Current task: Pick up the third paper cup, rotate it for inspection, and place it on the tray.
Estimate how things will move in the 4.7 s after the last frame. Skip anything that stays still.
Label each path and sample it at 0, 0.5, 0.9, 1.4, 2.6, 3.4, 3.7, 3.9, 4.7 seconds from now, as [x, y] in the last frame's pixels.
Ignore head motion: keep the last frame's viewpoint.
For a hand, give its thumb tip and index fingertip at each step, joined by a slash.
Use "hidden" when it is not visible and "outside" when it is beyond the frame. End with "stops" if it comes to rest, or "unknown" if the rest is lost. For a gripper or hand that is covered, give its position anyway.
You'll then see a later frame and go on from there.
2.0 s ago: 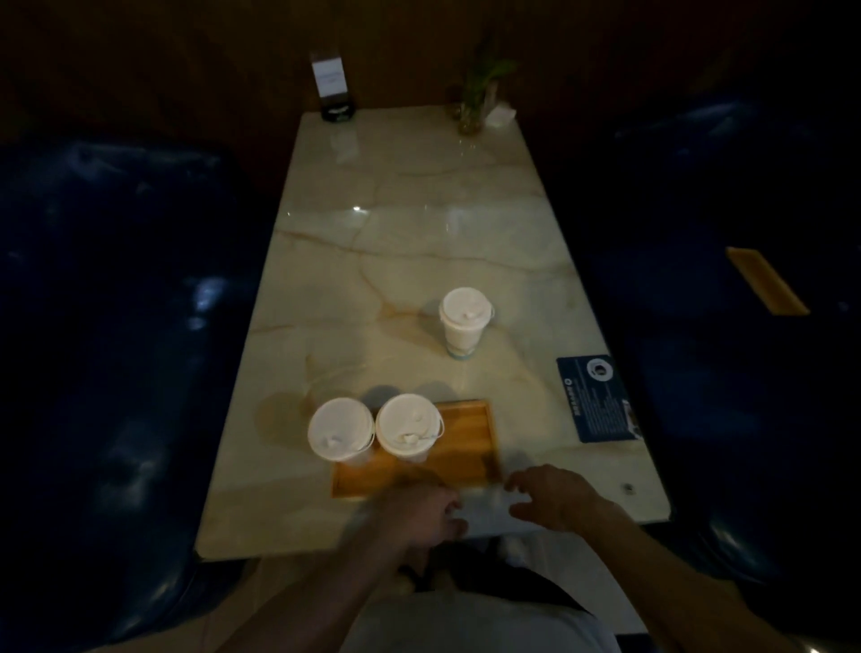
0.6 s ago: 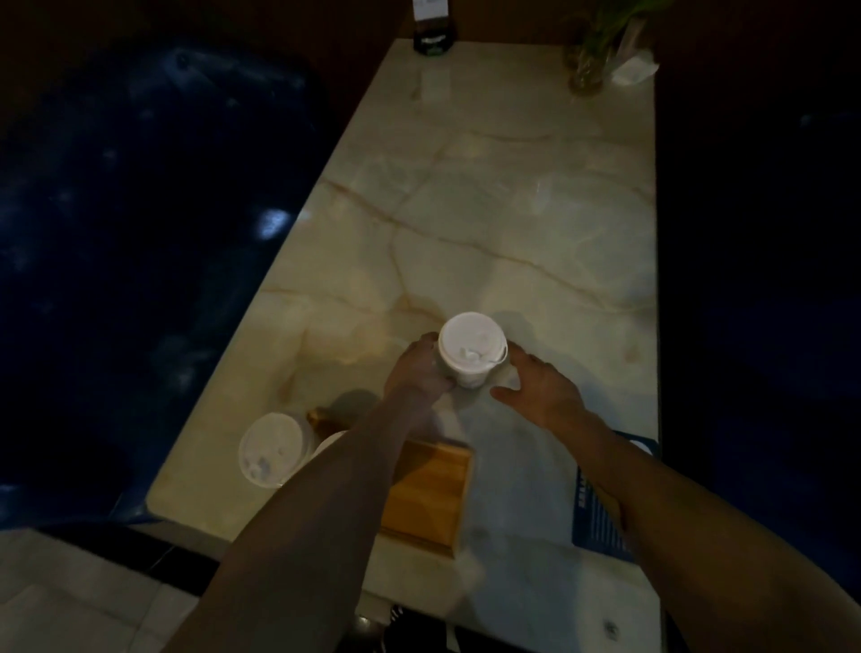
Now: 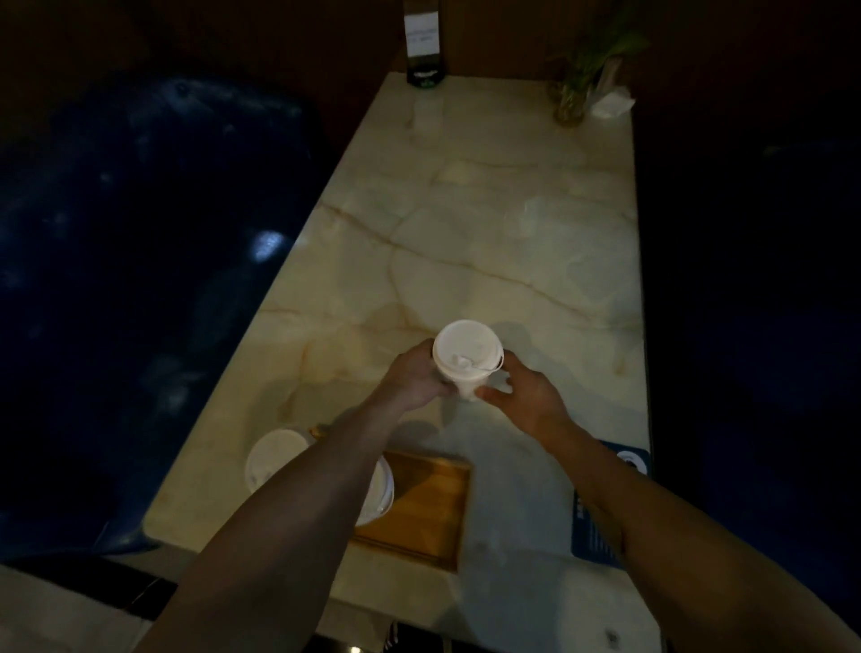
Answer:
white lidded paper cup: [468, 361] [460, 369] [443, 459] [446, 553] [500, 554] [514, 580] [512, 598] [505, 591] [499, 521]
left hand: [458, 392]/[447, 348] [447, 404]/[436, 349] [431, 489]/[414, 412] [434, 564]/[410, 453] [473, 475]/[472, 448] [483, 469]/[473, 440] [467, 463]/[464, 436] [457, 453]/[449, 429] [484, 429]/[474, 405]
right hand: [476, 389]/[491, 351] [474, 402]/[493, 346] [450, 497]/[484, 405] [444, 567]/[487, 457] [459, 525]/[513, 427] [494, 533]/[512, 428] [514, 533]/[504, 438] [512, 532]/[500, 441] [455, 495]/[500, 401]

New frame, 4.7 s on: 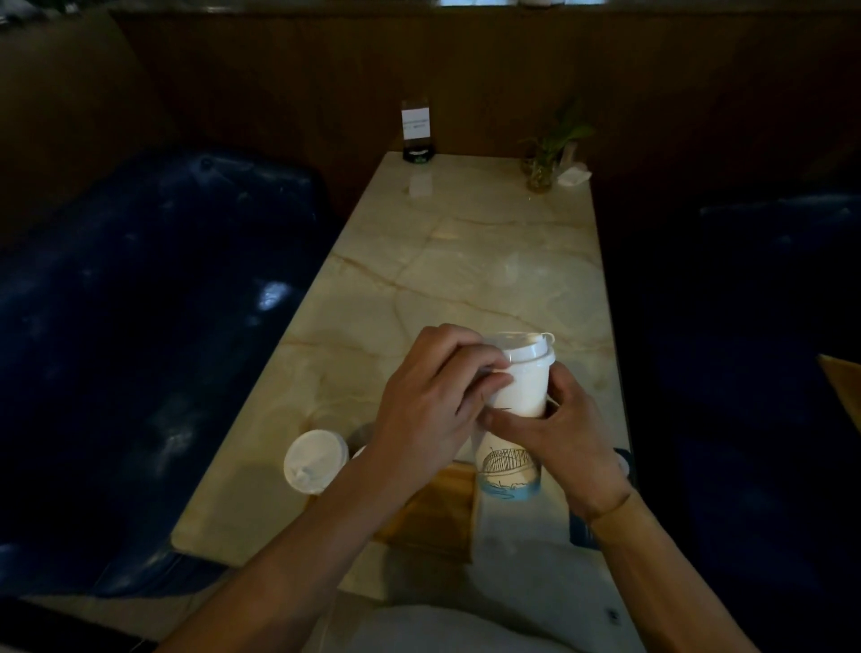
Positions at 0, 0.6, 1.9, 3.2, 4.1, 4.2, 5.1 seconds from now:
white lidded paper cup: [515, 413] [527, 423] [515, 403] [506, 395] [511, 403] [513, 405] [511, 397]
left hand: [500, 370]/[491, 359] [508, 377]/[499, 367] [505, 374]/[497, 365] [484, 353]/[475, 346] [498, 360]/[490, 352] [496, 360]/[489, 350] [503, 366]/[500, 362]
right hand: [481, 421]/[507, 365] [508, 447]/[512, 381] [494, 412]/[517, 362] [500, 405]/[514, 353] [493, 416]/[498, 372] [502, 420]/[499, 375] [477, 413]/[505, 357]

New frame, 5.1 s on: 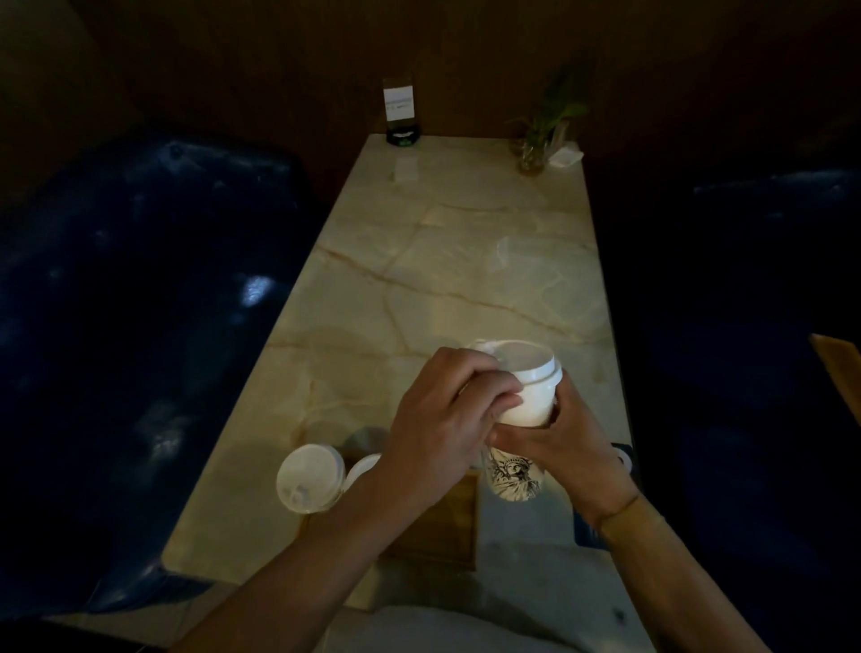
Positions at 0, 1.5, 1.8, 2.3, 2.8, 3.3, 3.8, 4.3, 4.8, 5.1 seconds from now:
white lidded paper cup: [521, 417] [518, 413] [515, 413] [513, 421] [519, 429] [505, 424] [504, 421] [495, 433] [503, 432] [506, 430]
left hand: [512, 386]/[507, 379] [493, 375]/[488, 365] [506, 381]/[509, 365] [489, 381]/[502, 359] [478, 375]/[479, 349] [485, 374]/[482, 360] [491, 378]/[479, 366] [467, 383]/[470, 365] [486, 369]/[492, 358] [493, 354]/[492, 354]
right hand: [484, 438]/[510, 368] [492, 431]/[517, 359] [472, 421]/[500, 365] [475, 428]/[491, 373] [502, 436]/[496, 381] [481, 434]/[486, 382] [489, 433]/[498, 378] [480, 450]/[488, 390] [480, 446]/[494, 382] [481, 438]/[500, 380]

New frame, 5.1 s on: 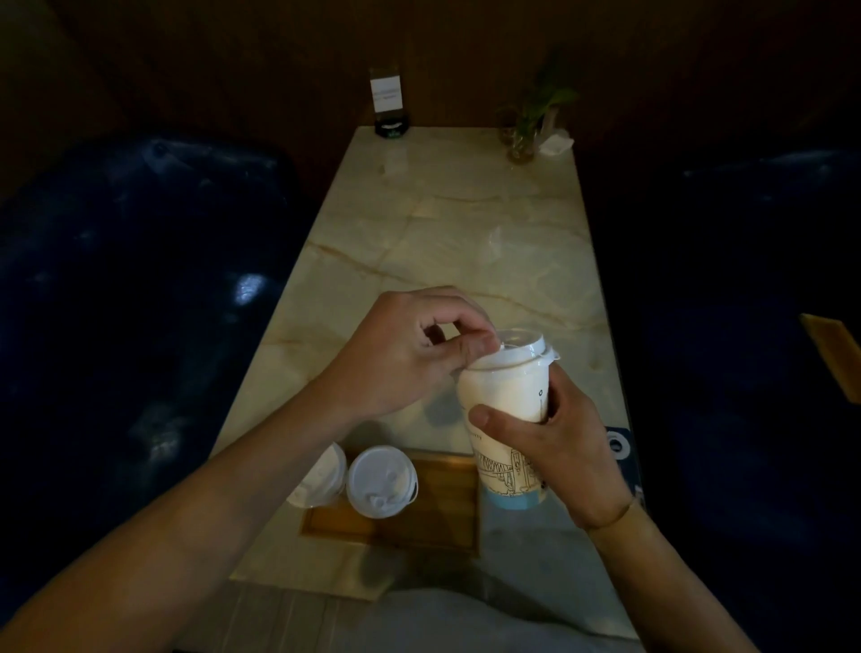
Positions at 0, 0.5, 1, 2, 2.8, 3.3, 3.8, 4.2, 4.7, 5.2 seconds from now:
white lidded paper cup: [507, 416] [511, 413] [505, 409] [496, 460] [467, 499] [458, 495] stops
left hand: [492, 340]/[491, 341] [491, 333]/[491, 335] [485, 331]/[486, 336] [482, 492]/[462, 431] [466, 542]/[437, 490] [459, 537]/[432, 488] [457, 537]/[434, 490] [434, 549]/[423, 510] [357, 580]/[359, 555] [291, 530]/[294, 532]
right hand: [482, 424]/[499, 367] [482, 412]/[499, 361] [477, 407]/[489, 360] [492, 512]/[501, 433] [462, 539]/[477, 470] [455, 539]/[471, 471] [451, 537]/[469, 468] [490, 534]/[498, 496] [509, 542]/[508, 509] [485, 552]/[499, 519]

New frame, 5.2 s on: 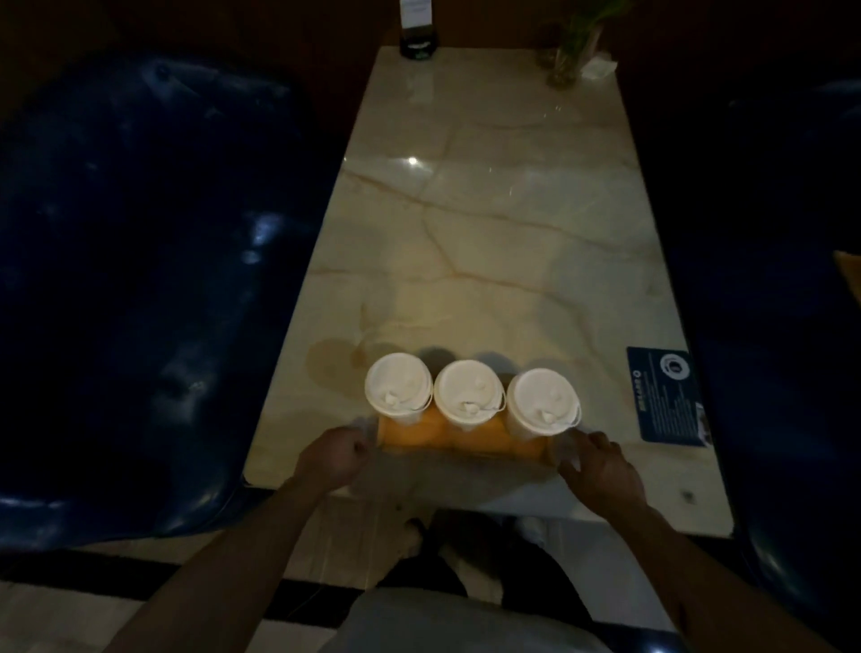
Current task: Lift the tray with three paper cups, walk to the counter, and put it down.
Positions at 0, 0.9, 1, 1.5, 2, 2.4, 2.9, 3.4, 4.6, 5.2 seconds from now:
white lidded paper cup: [540, 405] [541, 406] [543, 404] [534, 385] [525, 368] [504, 378] [443, 436] outside hidden hidden
white lidded paper cup: [468, 397] [469, 396] [470, 394] [456, 376] [433, 374] [407, 409] [347, 513] outside hidden hidden
white lidded paper cup: [400, 389] [400, 389] [400, 386] [381, 368] [345, 381] [306, 445] [243, 608] outside hidden hidden
rectangular wooden tray: [465, 420] [464, 417] [465, 415] [453, 405] [440, 402] [422, 432] [381, 515] outside hidden hidden
left hand: [367, 445]/[368, 448] [384, 430]/[382, 429] [381, 428]/[384, 429] [371, 416]/[368, 401] [346, 437]/[337, 417] [327, 503]/[316, 489] [295, 650]/[273, 640] outside unknown
right hand: [561, 460]/[569, 432] [551, 441]/[548, 446] [552, 444]/[547, 444] [535, 430]/[541, 417] [534, 425]/[539, 397] [526, 428]/[520, 391] [491, 459]/[467, 431] [351, 619]/[323, 585] unknown

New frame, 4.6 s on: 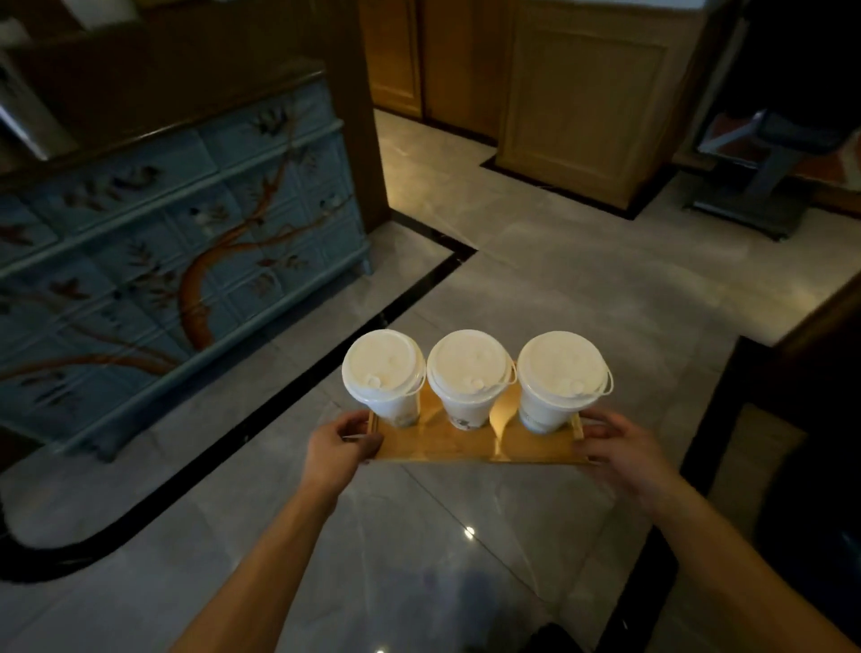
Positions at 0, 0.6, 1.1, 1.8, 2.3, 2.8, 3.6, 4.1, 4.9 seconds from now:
white lidded paper cup: [558, 381] [418, 282] [361, 234] [262, 179] [216, 128] [207, 78] [212, 45] [197, 45] [189, 55]
white lidded paper cup: [470, 378] [349, 304] [305, 263] [213, 202] [169, 150] [164, 97] [170, 60] [159, 60] [155, 71]
white lidded paper cup: [386, 377] [277, 325] [245, 289] [157, 222] [115, 168] [114, 110] [126, 69] [117, 71] [116, 82]
rectangular wooden tray: [476, 421] [367, 335] [327, 285] [229, 224] [187, 172] [185, 119] [192, 83] [178, 82] [172, 91]
left hand: [378, 435]/[374, 415] [288, 378]/[278, 363] [263, 329]/[252, 322] [172, 259]/[161, 249] [132, 204]/[122, 196] [137, 149]/[128, 142] [145, 107]/[138, 104] [134, 104]/[128, 100] [129, 108]/[125, 105]
right hand: [573, 452]/[569, 416] [444, 330]/[438, 305] [390, 267]/[381, 248] [287, 211]/[281, 195] [242, 159]/[234, 145] [235, 108]/[228, 94] [238, 73]/[231, 62] [220, 71]/[216, 61] [212, 79]/[208, 75]

